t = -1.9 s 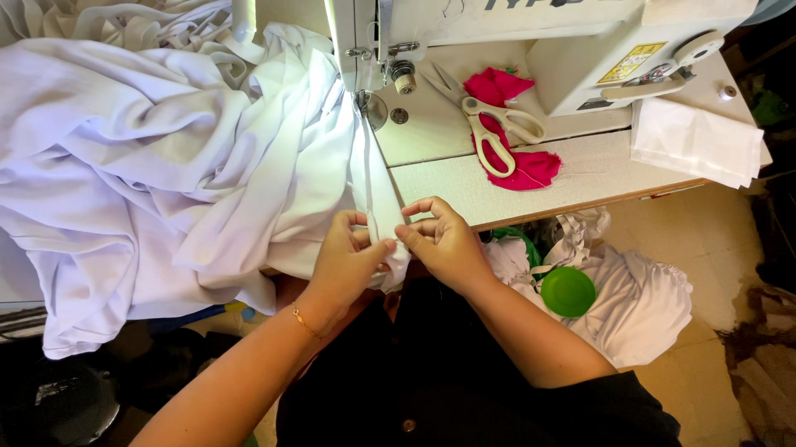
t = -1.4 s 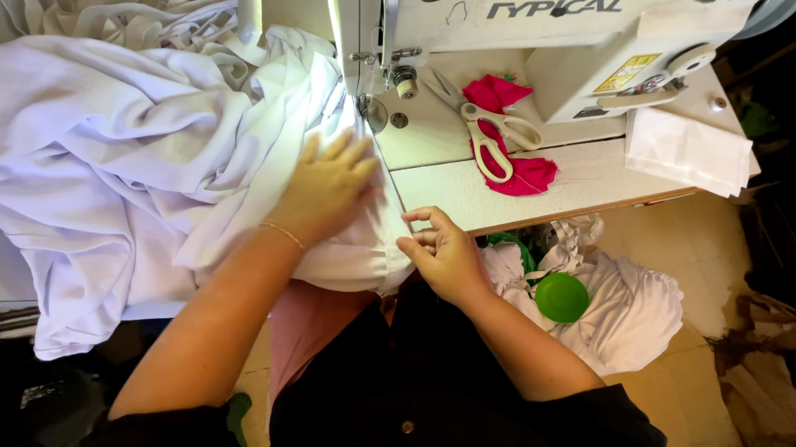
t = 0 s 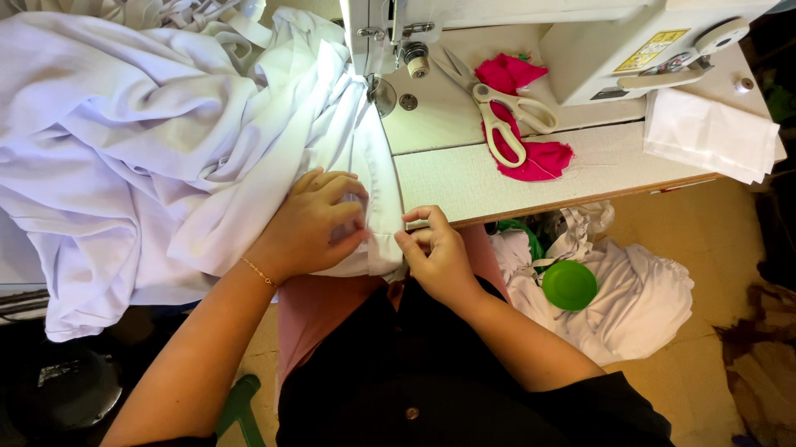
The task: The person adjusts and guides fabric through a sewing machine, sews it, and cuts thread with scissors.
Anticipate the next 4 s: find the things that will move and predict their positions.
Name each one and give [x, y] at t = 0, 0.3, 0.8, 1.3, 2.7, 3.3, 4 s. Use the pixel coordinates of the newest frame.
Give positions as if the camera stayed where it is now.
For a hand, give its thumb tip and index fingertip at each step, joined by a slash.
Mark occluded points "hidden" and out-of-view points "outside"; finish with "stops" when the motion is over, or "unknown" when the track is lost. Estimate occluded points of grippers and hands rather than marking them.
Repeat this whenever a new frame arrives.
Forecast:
white fabric garment: [224, 161] [227, 162] [222, 162] [224, 160] [211, 151] [213, 141] [211, 145]
left hand: [366, 236]/[355, 227] [359, 232]/[357, 224] [380, 233]/[365, 233] [377, 233]/[373, 217] [377, 215]/[371, 156] [369, 171]/[363, 111] [369, 166]/[358, 112]
right hand: [404, 234]/[405, 221] [408, 246]/[414, 231] [401, 242]/[400, 226] [406, 235]/[386, 232] [390, 269]/[377, 261] [385, 221]/[376, 216] [379, 204]/[372, 199]

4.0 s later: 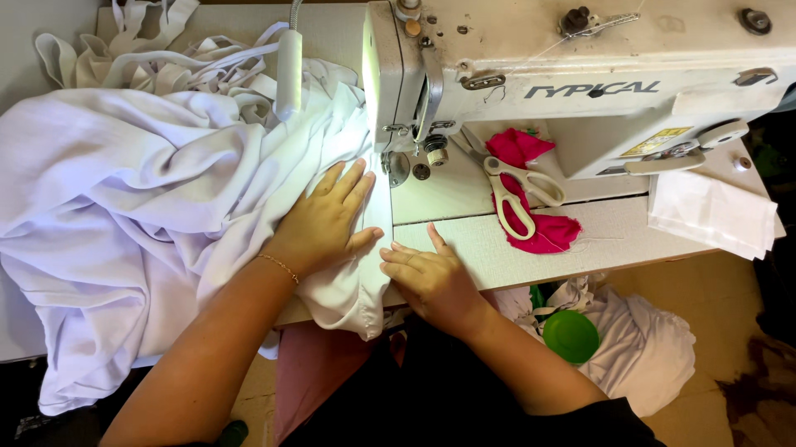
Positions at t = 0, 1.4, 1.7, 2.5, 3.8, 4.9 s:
white fabric garment: [224, 214] [222, 192] [223, 194] [266, 213] [244, 237] [232, 230]
left hand: [378, 232]/[369, 178] [346, 183]/[348, 141] [337, 222]/[341, 176] [196, 83]/[211, 82] [412, 320]/[396, 295] [368, 243]/[363, 194]
right hand: [388, 276]/[381, 270] [408, 229]/[407, 230] [395, 236]/[411, 222] [359, 401]/[342, 400] [413, 285]/[422, 267] [398, 318]/[390, 283]

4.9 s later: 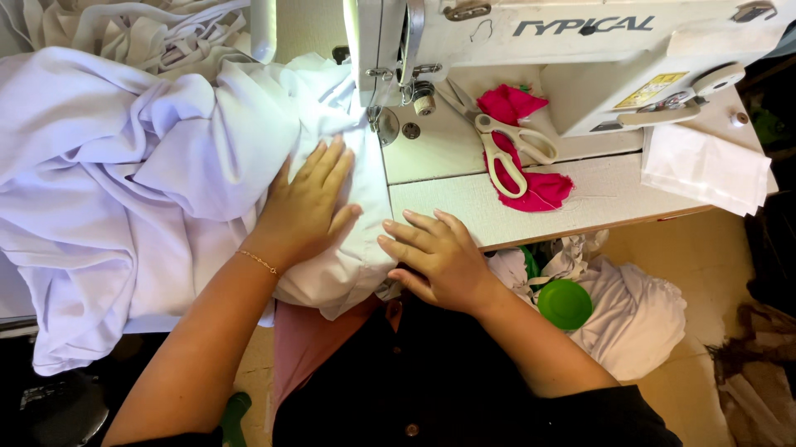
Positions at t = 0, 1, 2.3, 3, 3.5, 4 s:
white fabric garment: [218, 186] [211, 175] [216, 175] [207, 168] [204, 145] [247, 165]
left hand: [358, 202]/[351, 152] [375, 207]/[362, 147] [368, 186]/[362, 136] [356, 157]/[355, 115] [310, 180]/[304, 167] [217, 132]/[241, 115]
right hand: [389, 273]/[380, 239] [374, 282]/[372, 235] [367, 256]/[375, 205] [364, 220]/[374, 178] [438, 167]/[429, 170] [432, 224]/[430, 190]

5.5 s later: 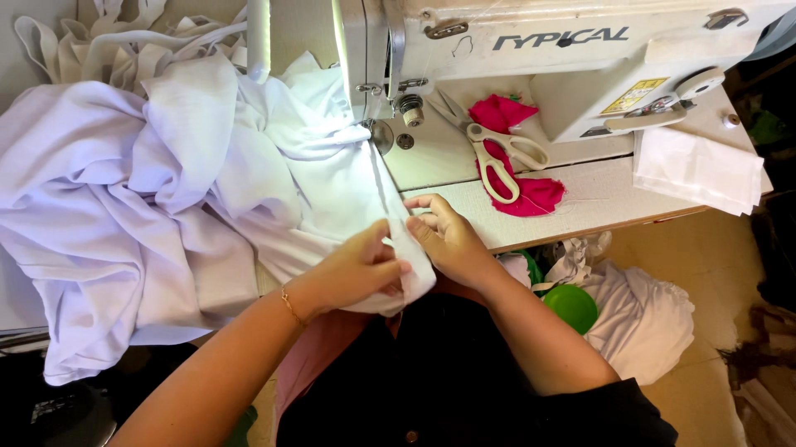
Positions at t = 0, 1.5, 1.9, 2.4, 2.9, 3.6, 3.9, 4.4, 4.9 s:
white fabric garment: [224, 186] [226, 188] [228, 188] [228, 187] [227, 187] [217, 185] [216, 186] [217, 179] [214, 173]
left hand: [406, 268]/[400, 251] [356, 238]/[351, 183] [349, 243]/[371, 222] [359, 252]/[374, 238] [359, 247]/[364, 216] [372, 227]/[372, 180] [365, 214]/[367, 173] [365, 197]/[364, 155] [356, 171]/[352, 129]
right hand: [413, 223]/[412, 205] [389, 269]/[391, 253] [383, 275]/[385, 254] [386, 271]/[382, 240] [382, 289]/[369, 255] [377, 294]/[372, 244] [375, 288]/[370, 234] [373, 270]/[370, 218] [365, 261]/[366, 211]

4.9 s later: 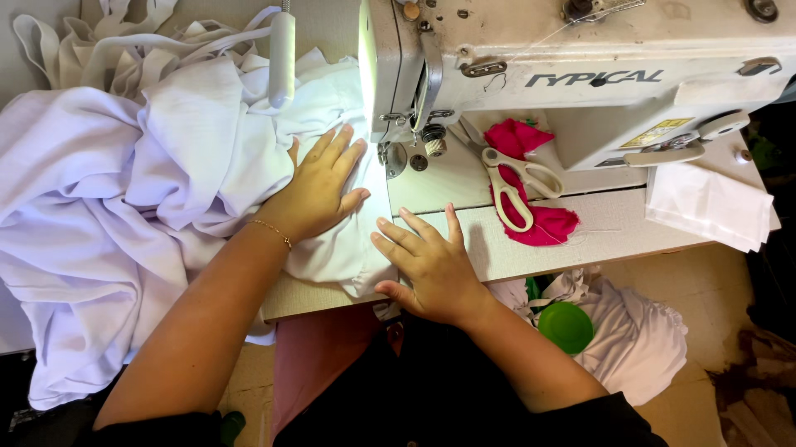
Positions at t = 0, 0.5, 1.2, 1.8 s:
white fabric garment: [218, 192] [208, 156] [283, 170] [234, 151]
left hand: [364, 192]/[362, 148] [291, 211]/[289, 202] [313, 194]/[280, 150] [93, 95]/[96, 55]
right hand: [372, 290]/[374, 237] [447, 205]/[435, 205] [457, 236]/[458, 215] [484, 243]/[468, 226]

